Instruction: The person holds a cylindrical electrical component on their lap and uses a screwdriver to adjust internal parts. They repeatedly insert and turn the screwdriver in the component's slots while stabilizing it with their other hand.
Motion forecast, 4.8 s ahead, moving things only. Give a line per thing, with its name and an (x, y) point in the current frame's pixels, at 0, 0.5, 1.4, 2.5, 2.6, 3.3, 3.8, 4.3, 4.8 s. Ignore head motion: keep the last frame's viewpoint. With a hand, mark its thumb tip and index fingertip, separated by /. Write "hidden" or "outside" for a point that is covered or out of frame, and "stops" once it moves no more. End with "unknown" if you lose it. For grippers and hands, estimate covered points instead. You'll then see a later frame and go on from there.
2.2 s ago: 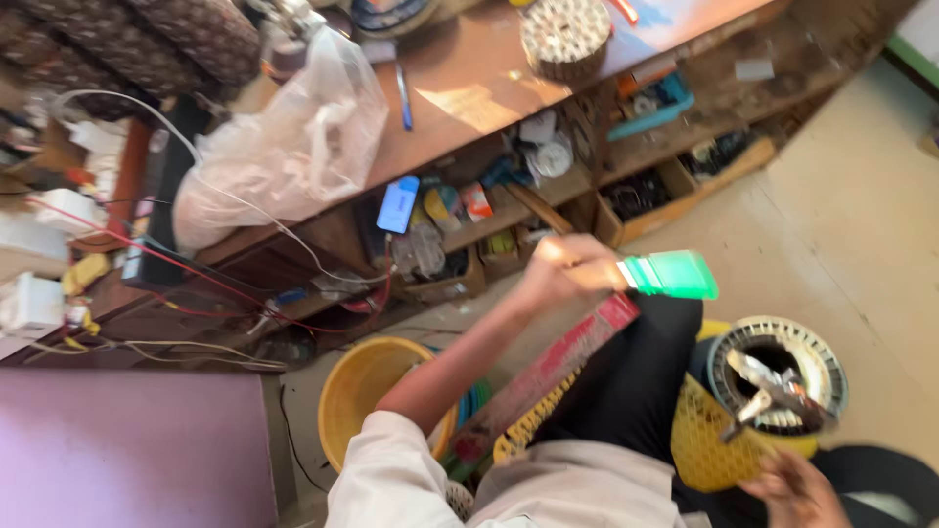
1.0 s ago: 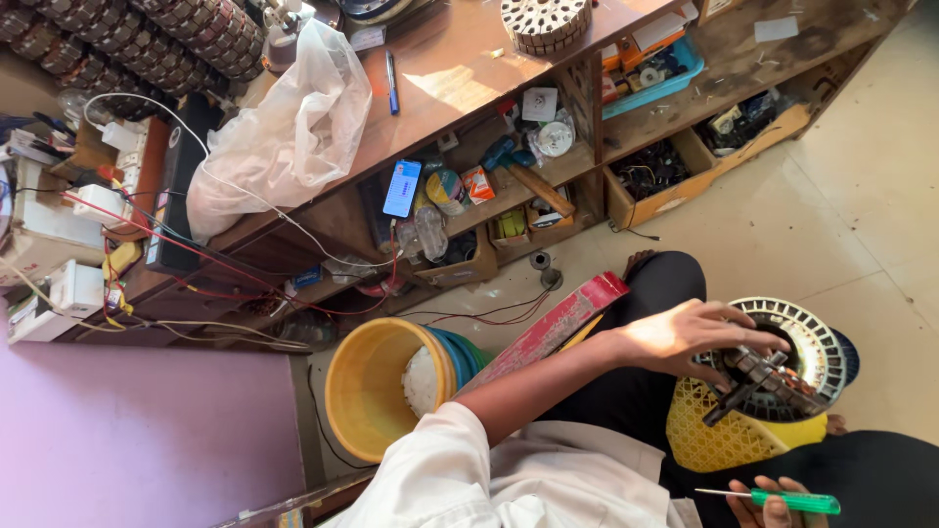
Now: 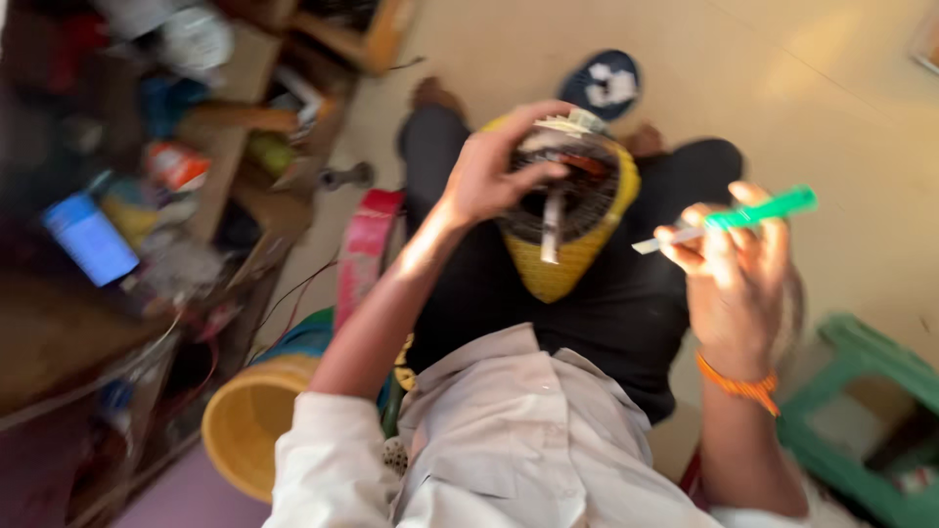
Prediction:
green-handled screwdriver: (738, 217) (656, 161) (658, 144) (666, 167) (658, 170) (673, 149) (668, 129) (668, 168) (651, 157)
left hand: (560, 176)/(563, 112) (563, 189)/(554, 103) (565, 188)/(549, 87) (566, 184)/(551, 81) stops
right hand: (715, 234)/(738, 196) (625, 174)/(666, 131) (630, 157)/(670, 95) (638, 173)/(679, 127) (631, 174)/(669, 131) (647, 158)/(675, 116) (646, 145)/(668, 104) (643, 174)/(668, 150) (625, 171)/(643, 147)

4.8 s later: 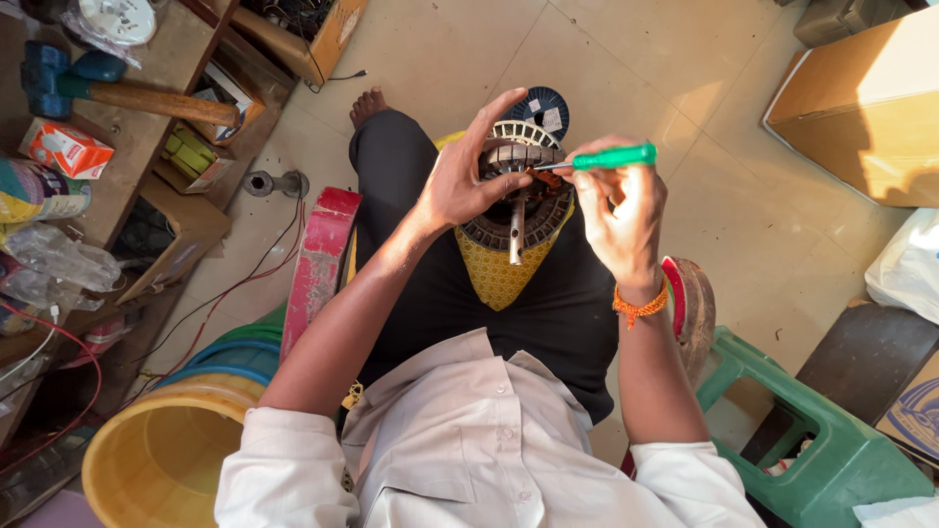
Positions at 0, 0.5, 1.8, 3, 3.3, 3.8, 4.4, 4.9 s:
green-handled screwdriver: (602, 158) (594, 148) (565, 207) (613, 194) (616, 188) (610, 196) (585, 215) (584, 214)
left hand: (532, 184)/(518, 90) (531, 189)/(520, 92) (529, 187)/(537, 135) (531, 186)/(540, 149) (533, 186)/(546, 147) (530, 190)/(538, 152) (528, 198)/(543, 164) (533, 197)/(545, 161)
right hand: (580, 170)/(595, 150) (567, 155)/(577, 142) (545, 197)/(553, 186) (597, 187)/(601, 176) (606, 187)/(607, 174) (594, 190)/(599, 178) (558, 202)/(568, 194) (552, 211)/(557, 205)

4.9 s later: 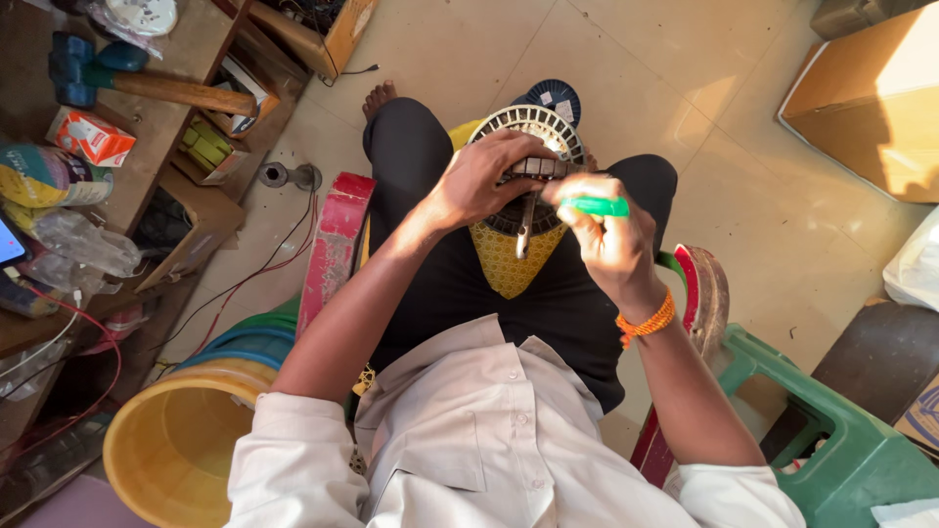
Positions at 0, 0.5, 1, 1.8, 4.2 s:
green-handled screwdriver: (591, 205) (614, 203) (601, 192) (589, 215) hidden
round motor stator with shaft and copper coils: (534, 170) (539, 170) (535, 176) (534, 178) (522, 195)
right hand: (560, 202)/(565, 196) (591, 193)/(598, 183) (575, 188)/(583, 171) (568, 207)/(570, 195) (588, 255)/(584, 252)

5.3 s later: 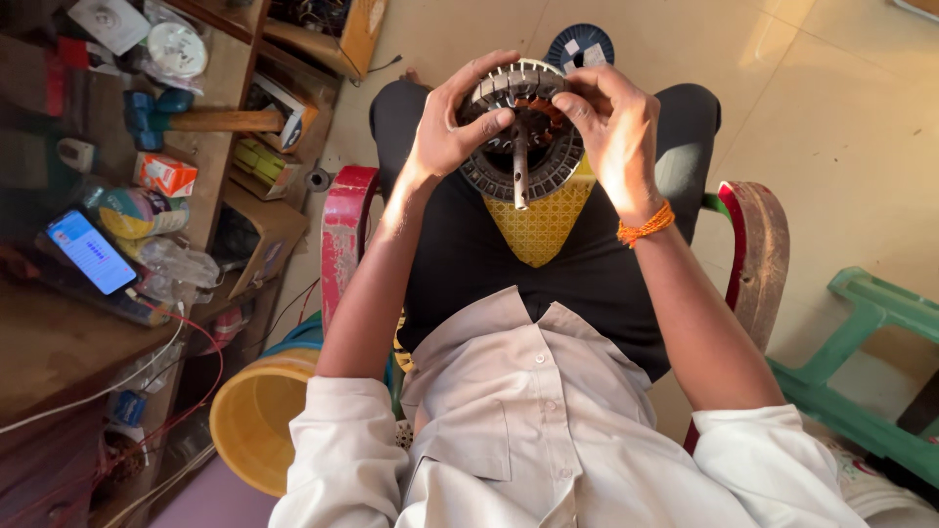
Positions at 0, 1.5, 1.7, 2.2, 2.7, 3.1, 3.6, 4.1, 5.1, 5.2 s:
round motor stator with shaft and copper coils: (519, 106) (520, 162) (522, 164) (523, 145) (522, 130) (519, 163) (516, 171) (516, 164) (526, 163) (524, 166)
left hand: (513, 119)/(512, 53) (529, 188)/(527, 152) (523, 192)/(526, 155) (527, 165)/(520, 111) (532, 149)/(523, 99) (534, 182)/(522, 143) (532, 192)/(528, 152) (525, 148)/(516, 61) (520, 183)/(528, 153) (523, 184)/(523, 157)
right hand: (556, 96)/(568, 83) (571, 162)/(575, 139) (571, 165)/(575, 140) (562, 170)/(580, 157) (564, 174)/(561, 175) (561, 219)/(564, 215) (555, 130)/(553, 130) (533, 136)/(540, 133) (567, 216)/(570, 209) (582, 207)/(584, 200)

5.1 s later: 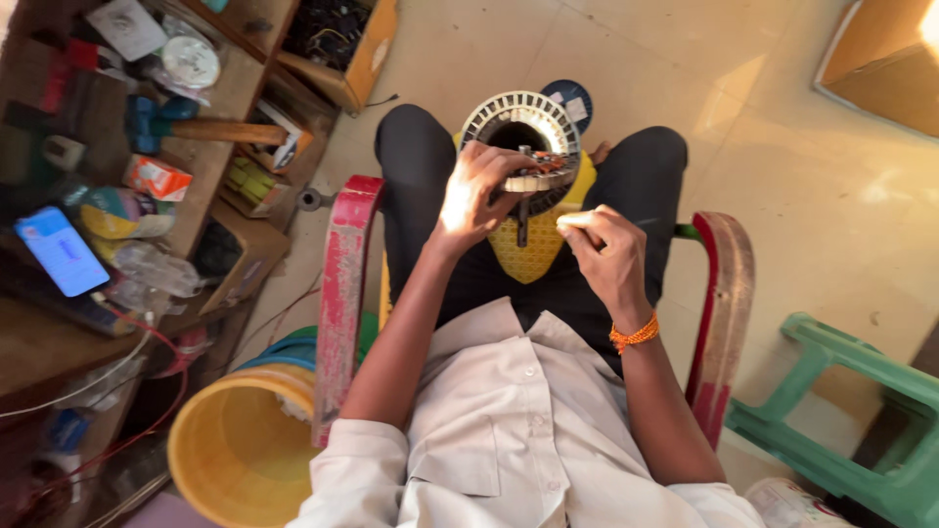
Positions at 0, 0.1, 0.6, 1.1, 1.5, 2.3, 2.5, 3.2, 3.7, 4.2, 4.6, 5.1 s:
left hand: (521, 192)/(532, 163) (524, 193)/(527, 166) (524, 197)/(526, 165) (527, 153)/(511, 74) (527, 172)/(545, 126) (528, 196)/(531, 168) (532, 197)/(536, 168) (522, 171)/(530, 115) (537, 214)/(534, 160) (537, 201)/(539, 174) (534, 202)/(533, 176) (526, 170)/(512, 98)
right hand: (564, 224)/(566, 218) (579, 214)/(581, 207) (555, 139)/(556, 137) (530, 135)/(539, 132) (529, 203)/(536, 200) (589, 191)/(595, 190) (565, 143)/(569, 142) (531, 185)/(542, 187) (540, 224)/(540, 222) (565, 193)/(565, 193) (555, 160)/(558, 157) (533, 159)/(540, 158)

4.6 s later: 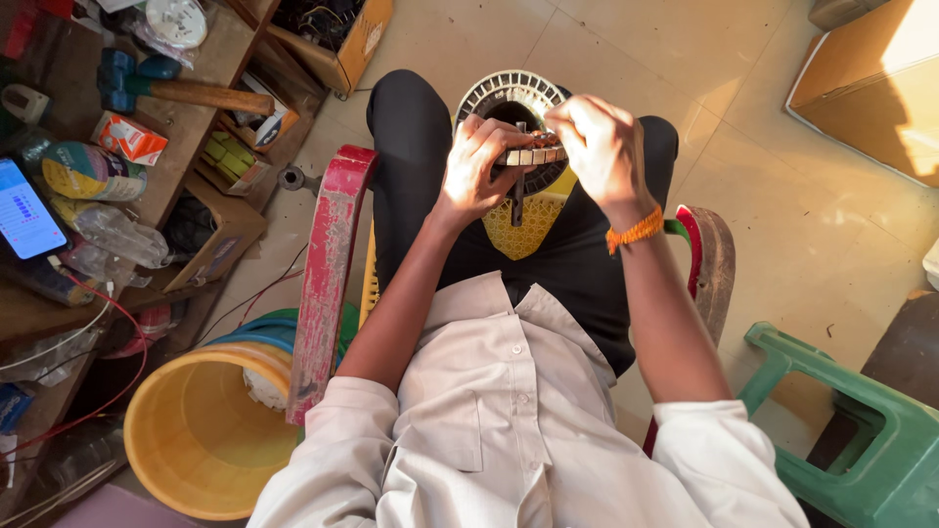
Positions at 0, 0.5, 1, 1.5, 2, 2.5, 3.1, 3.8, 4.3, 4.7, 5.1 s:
left hand: (527, 169)/(528, 139) (522, 131)/(512, 59) (523, 139)/(533, 124) (531, 177)/(531, 138) (524, 170)/(524, 142) (524, 171)/(521, 144) (520, 140)/(531, 92) (527, 179)/(522, 132) (527, 172)/(529, 144) (529, 163)/(507, 89) (520, 138)/(524, 73)
right hand: (552, 121)/(554, 119) (530, 118)/(538, 117) (525, 174)/(533, 177) (539, 195)/(546, 197) (556, 154)/(558, 152) (552, 116)/(555, 114) (524, 150)/(533, 154) (531, 189)/(533, 186) (570, 163)/(575, 164) (542, 119)/(549, 115) (529, 145)/(542, 148)

